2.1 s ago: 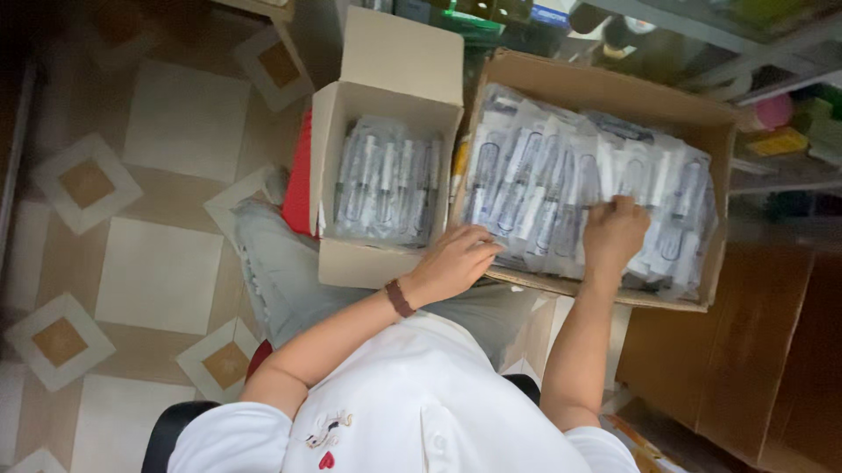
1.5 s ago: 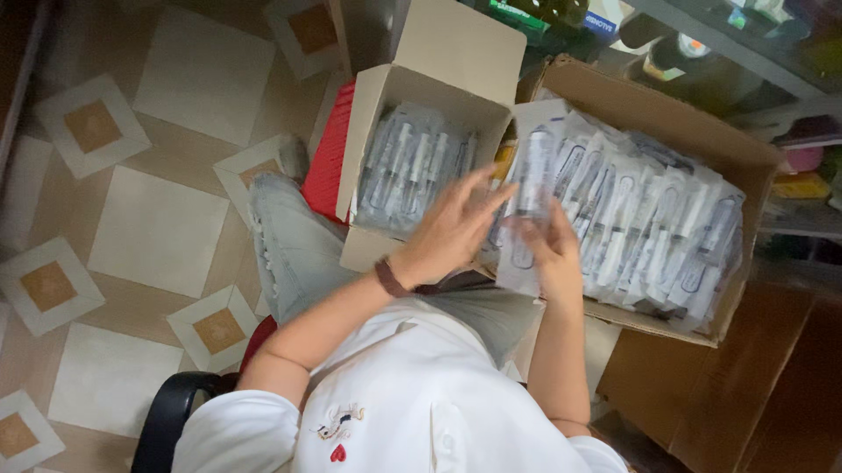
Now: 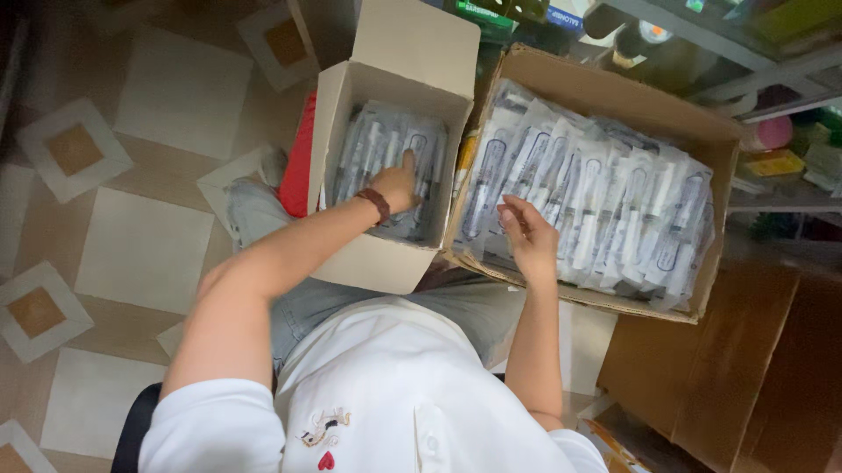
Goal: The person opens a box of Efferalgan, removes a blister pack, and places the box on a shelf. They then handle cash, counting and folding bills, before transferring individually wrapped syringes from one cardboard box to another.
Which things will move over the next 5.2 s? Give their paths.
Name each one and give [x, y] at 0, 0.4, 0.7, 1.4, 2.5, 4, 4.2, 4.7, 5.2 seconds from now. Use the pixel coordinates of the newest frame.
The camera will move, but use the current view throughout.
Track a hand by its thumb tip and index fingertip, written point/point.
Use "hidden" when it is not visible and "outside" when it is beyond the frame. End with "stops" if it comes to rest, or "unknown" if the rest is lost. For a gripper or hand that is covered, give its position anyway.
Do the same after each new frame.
wrapped syringe: [410, 177] [416, 181] [416, 181] [419, 171] [419, 170] [430, 167] [430, 167] [430, 167] hidden
left hand: [413, 197]/[404, 154] [401, 185]/[386, 147] [383, 170]/[374, 153] [406, 192]/[410, 183] [408, 183]/[417, 175] [375, 116]/[371, 94] [383, 117]/[374, 98] [394, 165]/[386, 107] [479, 217]/[489, 182]
right hand: [506, 213]/[507, 199] [499, 212]/[502, 197] [497, 213]/[501, 196] [497, 214]/[502, 197] [493, 218]/[497, 198] [493, 216]/[498, 198] [493, 214]/[498, 196] [500, 216]/[506, 197] [575, 232]/[606, 223]

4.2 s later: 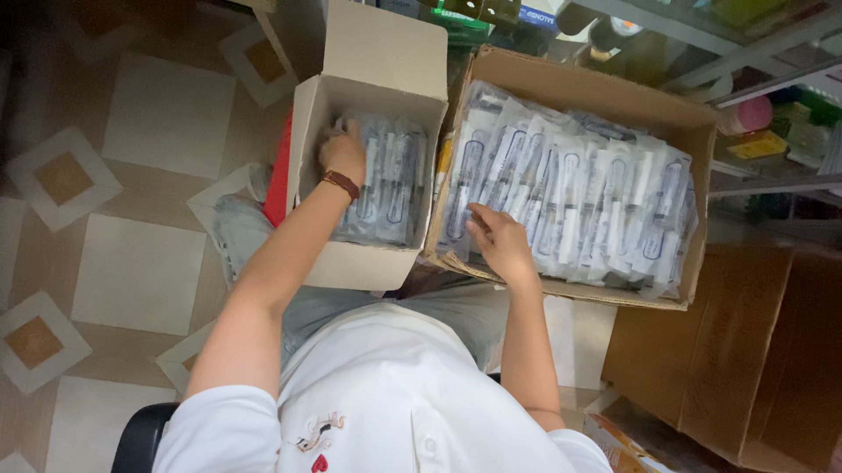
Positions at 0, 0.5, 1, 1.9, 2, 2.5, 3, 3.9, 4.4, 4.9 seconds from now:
wrapped syringe: hidden [598, 207] [598, 207] [494, 195] [475, 189] [356, 159] [347, 202] [344, 192] stops
left hand: [358, 144]/[347, 127] [375, 188]/[359, 134] [453, 228]/[458, 193] [475, 255]/[469, 198] [457, 241]/[443, 177] [342, 208]/[348, 159] [350, 210]/[347, 195] [356, 214]/[354, 213] [438, 230]/[433, 192] [482, 295]/[481, 253]
right hand: [470, 223]/[473, 204] [477, 224]/[481, 204] [558, 229]/[586, 216] [485, 235]/[487, 213] [474, 233]/[475, 213] [480, 228]/[478, 217] [475, 233]/[473, 222] [470, 236]/[469, 223] [483, 232]/[483, 217] [552, 225]/[589, 211]

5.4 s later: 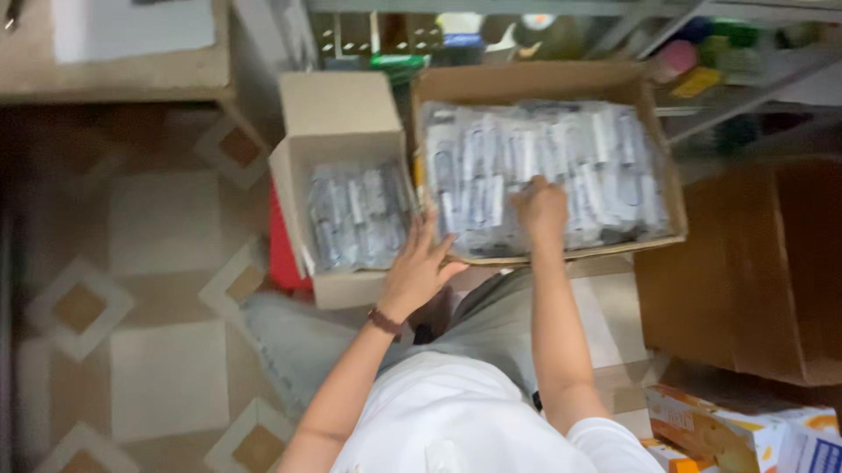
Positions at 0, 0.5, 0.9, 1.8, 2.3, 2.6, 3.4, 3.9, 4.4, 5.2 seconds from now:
wrapped syringe: [541, 180] [542, 183] [438, 202] [343, 209] [337, 210] [351, 221] stops
wrapped syringe: hidden hidden hidden hidden hidden [532, 176] [532, 176] [542, 165] [546, 167] [372, 187]
left hand: [464, 268]/[451, 236] [459, 276]/[449, 242] [412, 236]/[420, 203] [341, 223]/[334, 208] [337, 223]/[331, 212] [349, 216]/[340, 198] [389, 257]/[390, 244] [405, 282]/[415, 274] [431, 253]/[430, 242] [388, 222]/[372, 199]
right hand: [514, 196]/[533, 186] [530, 196]/[547, 172] [476, 222]/[463, 197] [446, 204]/[443, 185] [443, 200]/[441, 186] [447, 192]/[445, 179] [515, 190]/[529, 170] [522, 191]/[540, 167] [531, 185]/[542, 181] [454, 209]/[449, 194]

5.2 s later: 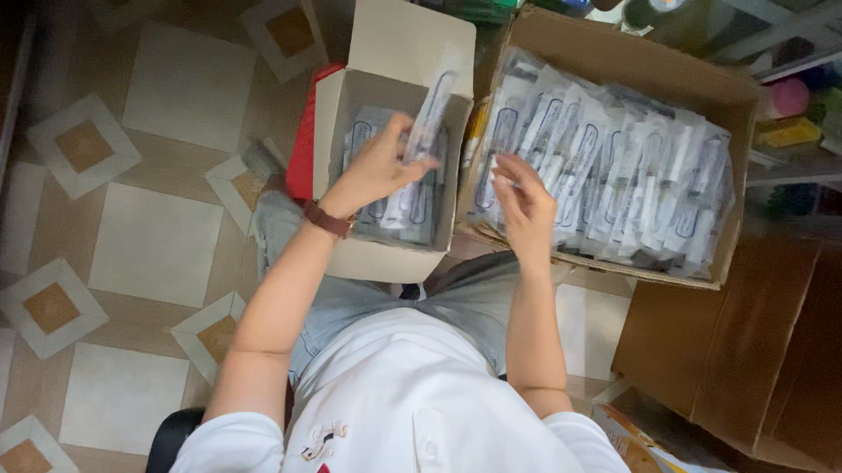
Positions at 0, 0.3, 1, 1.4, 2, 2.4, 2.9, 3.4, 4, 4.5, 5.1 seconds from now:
wrapped syringe: [429, 125] [395, 147] [411, 172] [396, 171] stops
wrapped syringe: [579, 166] [579, 166] [579, 166] [579, 166] [579, 166] [587, 172] [514, 158] [399, 180] [434, 218] [431, 190] [428, 189]
left hand: [426, 167]/[416, 134] [403, 176]/[385, 143] [391, 183]/[391, 152] [389, 186]/[392, 163] [480, 208]/[484, 183] [487, 216]/[491, 196] [504, 192]/[505, 164] [413, 184]/[396, 144] [447, 205]/[434, 185] [425, 214]/[432, 174] [424, 217]/[433, 185]
right hand: [501, 180]/[502, 161] [515, 187]/[515, 174] [510, 188]/[508, 176] [508, 190]/[507, 177] [555, 179]/[592, 160] [564, 188]/[610, 156] [504, 195]/[553, 150] [536, 209]/[553, 186] [530, 209]/[537, 190] [527, 206]/[530, 191] [524, 208]/[527, 194]

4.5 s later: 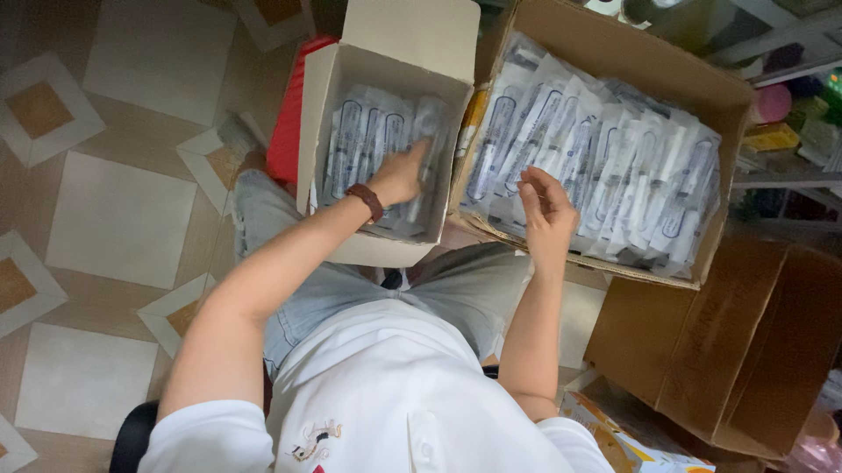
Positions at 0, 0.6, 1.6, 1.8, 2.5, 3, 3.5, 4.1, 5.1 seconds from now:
wrapped syringe: [421, 160] [416, 159] [423, 134] [423, 134] hidden hidden hidden hidden hidden
wrapped syringe: hidden [579, 170] [568, 150] [574, 153] [439, 145] [403, 130] [414, 139] [413, 132] [420, 148]
left hand: [413, 186]/[422, 143] [411, 189]/[422, 155] [485, 203]/[488, 172] [482, 203]/[482, 175] [446, 162]/[452, 140] [411, 135]/[405, 124] [418, 128]/[406, 117] [421, 115]/[406, 99] [415, 110]/[420, 95]
right hand: [526, 185]/[529, 170] [522, 187]/[525, 172] [541, 172]/[573, 162] [552, 172]/[578, 161] [468, 191]/[445, 190] [550, 170]/[546, 157] [540, 171]/[535, 159] [538, 171]/[534, 158] [542, 159]/[586, 130]

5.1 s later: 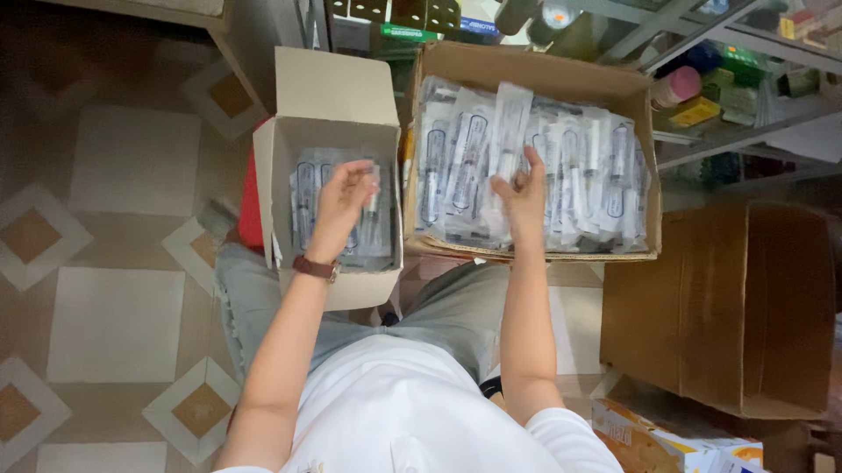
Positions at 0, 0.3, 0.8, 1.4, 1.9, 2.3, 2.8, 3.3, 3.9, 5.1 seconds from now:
wrapped syringe: [507, 155] [471, 169] [344, 182] [367, 210] [366, 208] [366, 210] [369, 213] [364, 216] [370, 215] hidden
left hand: [369, 180]/[371, 167] [390, 183]/[414, 179] [346, 207]/[336, 194] [372, 219]/[358, 214] [374, 215]/[354, 201] [374, 212]/[366, 207] [375, 217]/[355, 197] [368, 218]/[358, 202] [365, 210]/[354, 189] [384, 202]/[383, 170]
right hand: [493, 185]/[521, 150] [469, 194]/[479, 175] [457, 192]/[453, 173] [453, 203]/[449, 189] [450, 202]/[447, 189] [449, 204]/[445, 191] [448, 206]/[445, 192] [448, 207]/[445, 193] [448, 206]/[445, 191] [464, 184]/[481, 177]

